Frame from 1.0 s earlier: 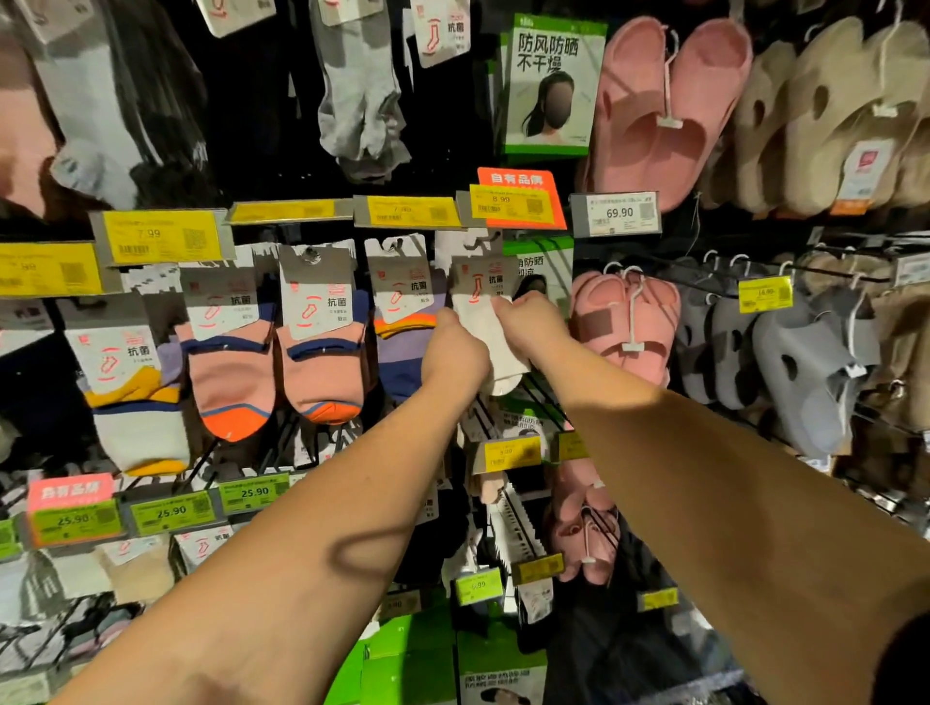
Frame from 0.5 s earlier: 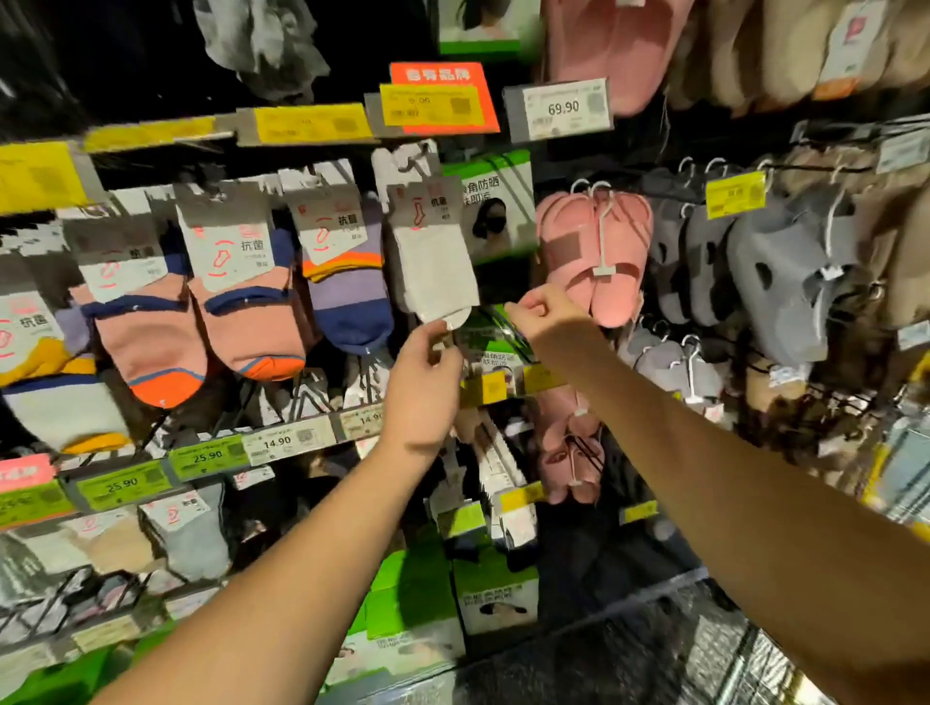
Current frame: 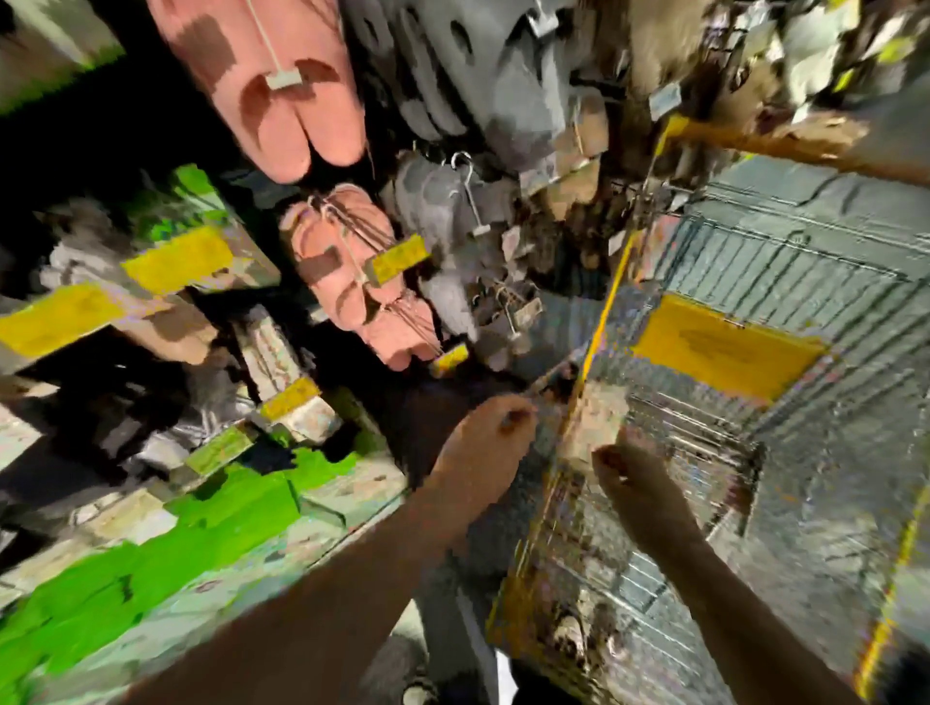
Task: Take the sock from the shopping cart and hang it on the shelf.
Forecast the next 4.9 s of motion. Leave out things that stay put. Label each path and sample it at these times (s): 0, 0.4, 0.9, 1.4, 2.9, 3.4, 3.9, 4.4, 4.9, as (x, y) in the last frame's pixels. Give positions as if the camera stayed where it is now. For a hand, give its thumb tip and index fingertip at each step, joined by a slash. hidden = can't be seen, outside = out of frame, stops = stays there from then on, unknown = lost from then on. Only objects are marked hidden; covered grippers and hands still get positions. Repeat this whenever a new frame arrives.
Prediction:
white sock pair with card label: (597, 422) (597, 422) (602, 420) (598, 424) outside outside outside outside outside
left hand: (530, 417)/(535, 410) (623, 448)/(619, 453) (606, 434)/(588, 443) (585, 439)/(588, 443) outside outside outside outside outside
right hand: (592, 469)/(589, 471) (659, 490)/(655, 496) (606, 433)/(624, 448) (587, 437)/(585, 451) outside outside outside outside outside

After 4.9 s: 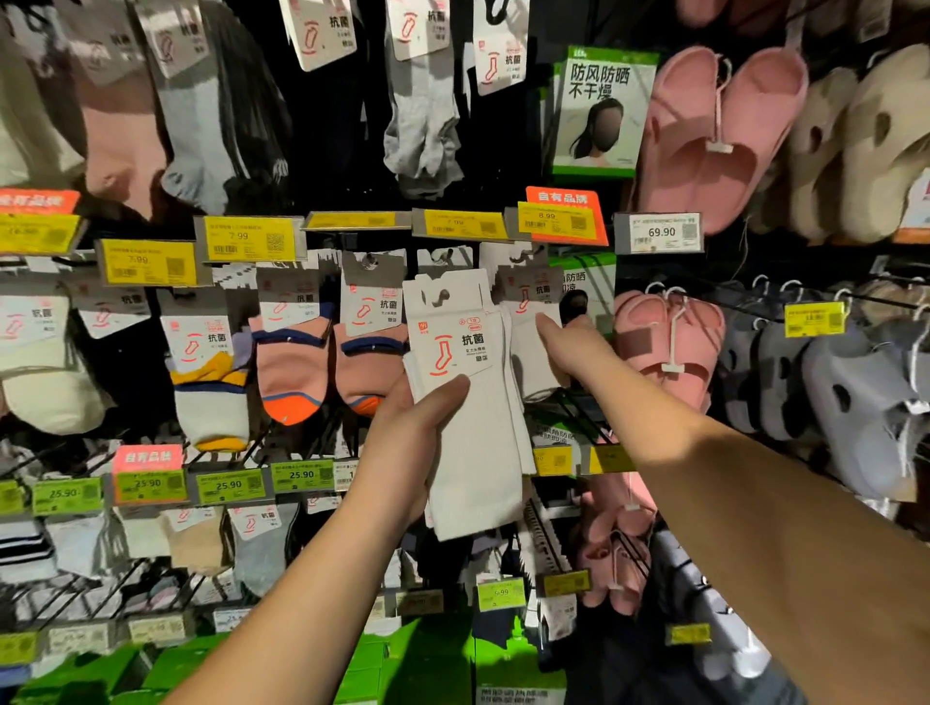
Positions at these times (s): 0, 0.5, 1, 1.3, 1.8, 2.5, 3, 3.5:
white sock pair with card label: (468, 411) (485, 423) (532, 410) (558, 353) (540, 338) (547, 332) hidden hidden
white sock pair with card label: hidden hidden (464, 400) (456, 387) (470, 387) (493, 386) (549, 356) (549, 339)
left hand: (462, 386)/(463, 355) (481, 402)/(475, 371) (466, 373)/(467, 375) (429, 374)/(438, 371) (442, 370)/(449, 369) (467, 369)/(476, 369) (535, 331)/(542, 343) (526, 323)/(526, 338)
right hand: (541, 311)/(577, 322) (507, 394)/(512, 392) (542, 396)/(530, 384) (570, 328)/(558, 328) (542, 307)/(559, 324) (582, 367)/(565, 394) (556, 320)/(546, 337) (550, 297)/(552, 323)

